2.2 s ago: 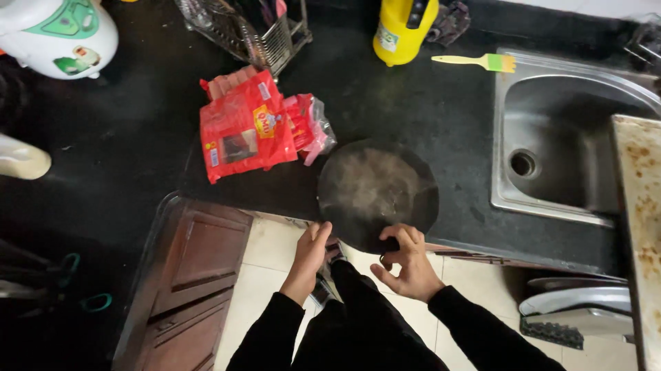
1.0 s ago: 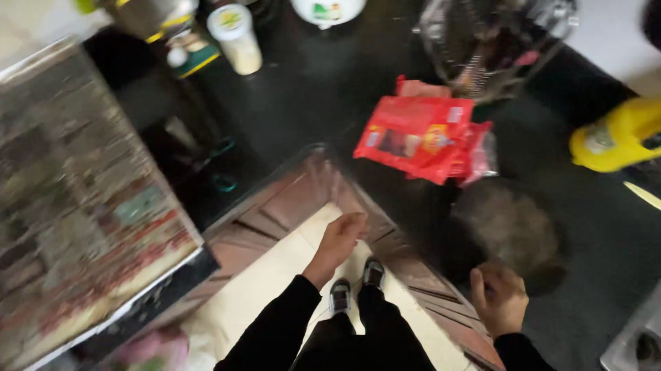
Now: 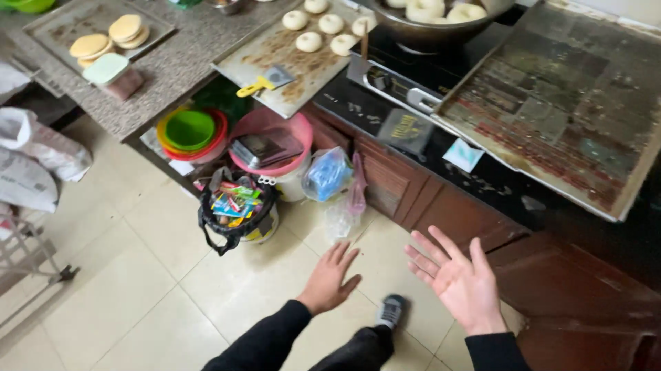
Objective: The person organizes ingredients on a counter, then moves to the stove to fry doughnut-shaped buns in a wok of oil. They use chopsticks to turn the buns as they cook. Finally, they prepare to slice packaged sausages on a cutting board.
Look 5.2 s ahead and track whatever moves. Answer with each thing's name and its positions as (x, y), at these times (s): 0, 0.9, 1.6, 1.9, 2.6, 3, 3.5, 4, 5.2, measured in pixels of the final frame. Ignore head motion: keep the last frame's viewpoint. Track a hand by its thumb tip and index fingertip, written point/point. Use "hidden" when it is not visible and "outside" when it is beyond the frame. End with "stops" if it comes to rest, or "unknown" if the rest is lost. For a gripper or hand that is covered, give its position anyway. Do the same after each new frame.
green plastic colander: (190, 130) (190, 130) (204, 137) (202, 129) (310, 197) (439, 324) (653, 329) outside outside
left hand: (362, 277)/(359, 249) (205, 169)/(201, 159) (197, 157)/(200, 158) (203, 156)/(207, 153) (287, 230)/(295, 229) (385, 331)/(398, 335) (573, 328)/(588, 337) outside outside
right hand: (476, 235)/(428, 226) (268, 151)/(260, 157) (256, 164)/(249, 168) (253, 161)/(246, 165) (314, 221)/(315, 217) (396, 356)/(405, 348) outside outside outside

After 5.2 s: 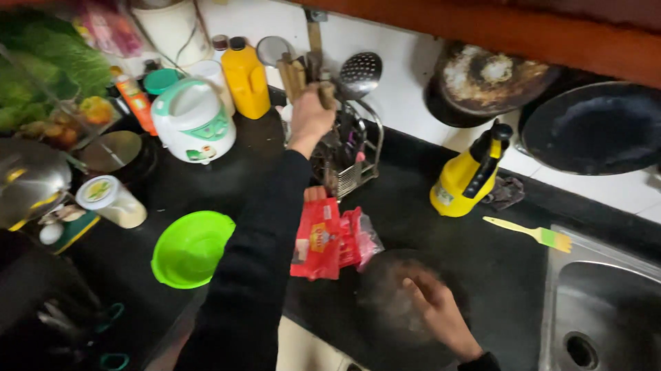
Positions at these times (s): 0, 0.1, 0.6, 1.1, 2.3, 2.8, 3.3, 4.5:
wooden-handled kitchen knife: hidden hidden (283, 87) (292, 79) (245, 208) (311, 251) (291, 279) (342, 290)
red QMI sausage bag: (316, 239) (316, 239) (316, 239) (316, 239) (316, 239) (316, 239) (316, 239) (470, 272)
left hand: (330, 95)/(331, 95) (322, 94)/(322, 90) (284, 102)/(284, 84) (300, 92)/(293, 85) (213, 236)/(189, 231) (274, 324)/(276, 319) (262, 335)/(247, 292) (321, 336)/(306, 301)
right hand: (407, 282)/(398, 281) (418, 281)/(405, 277) (408, 267)/(396, 264) (394, 260)/(383, 260) (325, 250)/(311, 250) (331, 241)/(323, 249) (321, 268)/(323, 272) (429, 283)/(435, 285)

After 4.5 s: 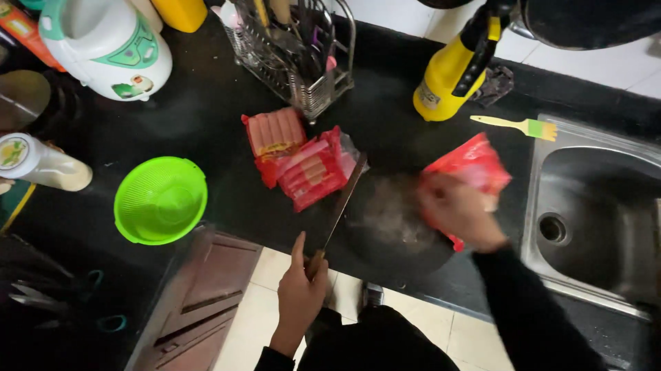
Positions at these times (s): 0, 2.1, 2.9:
wooden-handled kitchen knife: (337, 216) (371, 236) (361, 241)
red QMI sausage bag: (470, 177) (497, 180) (502, 173)
left hand: (323, 264)/(301, 233) (370, 284)/(356, 259) (366, 286)/(348, 262)
right hand: (427, 195)/(433, 196) (553, 196)/(550, 200) (406, 210)/(415, 184)

